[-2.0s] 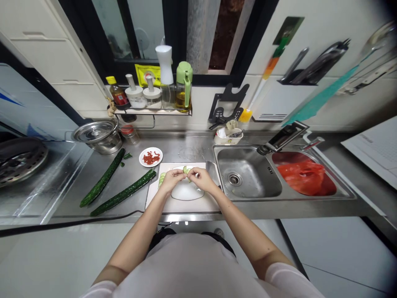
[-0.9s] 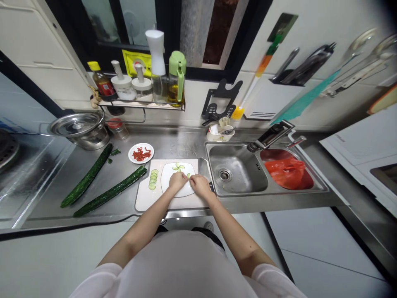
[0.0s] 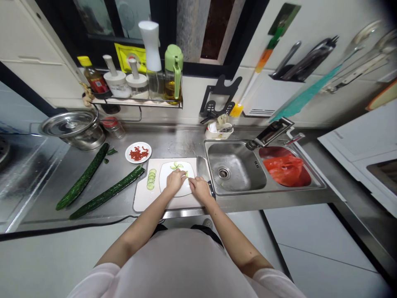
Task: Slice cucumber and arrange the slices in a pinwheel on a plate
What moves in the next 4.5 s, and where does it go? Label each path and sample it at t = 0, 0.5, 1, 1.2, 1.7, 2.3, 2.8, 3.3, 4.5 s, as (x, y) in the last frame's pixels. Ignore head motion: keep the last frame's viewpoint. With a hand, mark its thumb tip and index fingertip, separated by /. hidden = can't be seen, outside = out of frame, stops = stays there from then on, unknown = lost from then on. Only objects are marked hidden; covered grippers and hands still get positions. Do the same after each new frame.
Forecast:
left hand: (186, 176)/(186, 174) (187, 175)/(186, 174) (187, 175)/(186, 173) (187, 175)/(186, 173) (187, 175)/(186, 173) (187, 175)/(186, 174) (186, 176)/(186, 175) (177, 182)/(177, 180) (150, 186)/(146, 186)

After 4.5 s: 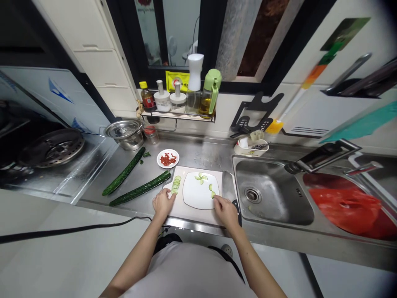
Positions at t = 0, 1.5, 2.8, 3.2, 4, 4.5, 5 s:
thin cucumber slice: (174, 191) (198, 180) (199, 177) (200, 178) (208, 186) (210, 189) (211, 189)
left hand: (174, 193)/(170, 192) (195, 180)/(196, 185) (200, 182)/(197, 172) (202, 182)/(199, 174) (209, 188)/(205, 184) (209, 192)/(209, 190) (209, 191)/(210, 191)
right hand: (216, 200)/(213, 197) (202, 180)/(201, 182) (201, 182)/(201, 184) (203, 183)/(204, 185) (211, 186)/(211, 188) (214, 188)/(213, 189) (215, 188)/(214, 188)

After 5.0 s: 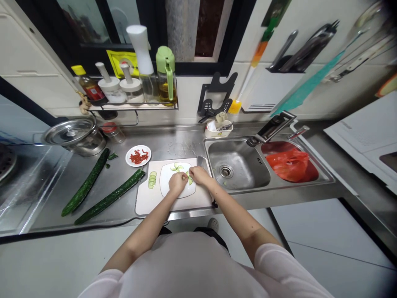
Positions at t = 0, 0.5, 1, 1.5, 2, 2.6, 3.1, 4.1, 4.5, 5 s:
thin cucumber slice: (151, 185) (151, 185) (151, 185) (151, 185) (151, 185) (151, 185) (151, 185) (149, 183) (161, 184) (170, 177)
left hand: (187, 178)/(187, 178) (187, 177)/(187, 177) (187, 176)/(186, 178) (188, 176)/(185, 178) (188, 176)/(185, 178) (188, 176)/(185, 177) (187, 175)/(186, 175) (150, 185)/(149, 183) (161, 180)/(160, 177) (166, 175)/(166, 183)
right hand: (192, 174)/(190, 175) (193, 174)/(193, 172) (194, 174)/(196, 172) (190, 172)/(193, 170) (188, 172)/(192, 169) (193, 173)/(196, 174) (193, 169)/(195, 172) (189, 173)/(190, 176) (174, 178)/(173, 175) (175, 176)/(174, 177)

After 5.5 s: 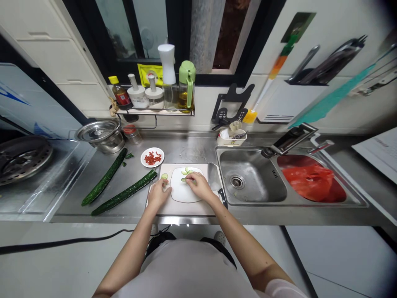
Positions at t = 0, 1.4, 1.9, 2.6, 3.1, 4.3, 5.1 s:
thin cucumber slice: (184, 180) (187, 183) (188, 188) (185, 192) stops
left hand: (171, 186)/(169, 185) (188, 184)/(184, 181) (188, 187)/(185, 185) (182, 194)/(182, 193) stops
right hand: (187, 180)/(186, 181) (188, 185)/(188, 188) (189, 188)/(188, 191) (191, 194)/(189, 197) (189, 198)/(189, 199) stops

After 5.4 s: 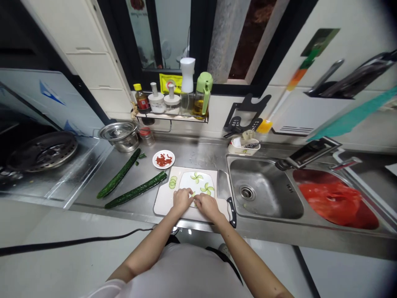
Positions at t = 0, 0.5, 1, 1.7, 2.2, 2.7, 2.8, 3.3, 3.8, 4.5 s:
thin cucumber slice: (172, 185) (172, 185) (172, 185) (171, 184) (180, 184) (196, 183) (195, 184) (194, 183) (194, 180) (194, 179)
left hand: (192, 197)/(192, 194) (192, 196)/(191, 194) (175, 191)/(174, 191) (171, 186)/(169, 185) (180, 183)/(177, 181) (194, 185)/(192, 182) (193, 182)/(190, 181) (194, 181)/(193, 177) stops
right hand: (197, 200)/(196, 200) (196, 201)/(195, 201) (205, 194)/(203, 191) (214, 200)/(212, 197) (208, 193)/(206, 192) (197, 183)/(196, 185) stops

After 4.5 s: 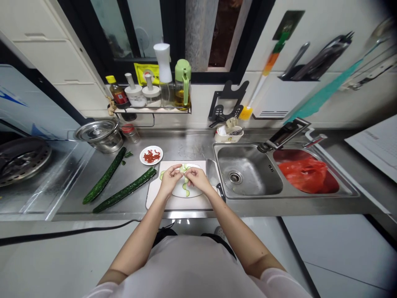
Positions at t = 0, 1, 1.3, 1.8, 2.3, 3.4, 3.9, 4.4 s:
thin cucumber slice: (183, 170) (184, 185) (185, 185) (184, 186) stops
left hand: (184, 172)/(182, 165) (183, 184)/(182, 180) (183, 188)/(183, 186) (182, 188)/(182, 188) (182, 189)/(182, 187) (182, 189)/(182, 188) (182, 189)/(182, 189) (165, 178)/(163, 175)
right hand: (185, 174)/(186, 174) (188, 182)/(187, 183) (189, 185)/(187, 186) (189, 186)/(187, 186) (191, 184)/(190, 185) (190, 186)/(190, 186) (190, 186)/(190, 186) (197, 182)/(196, 184)

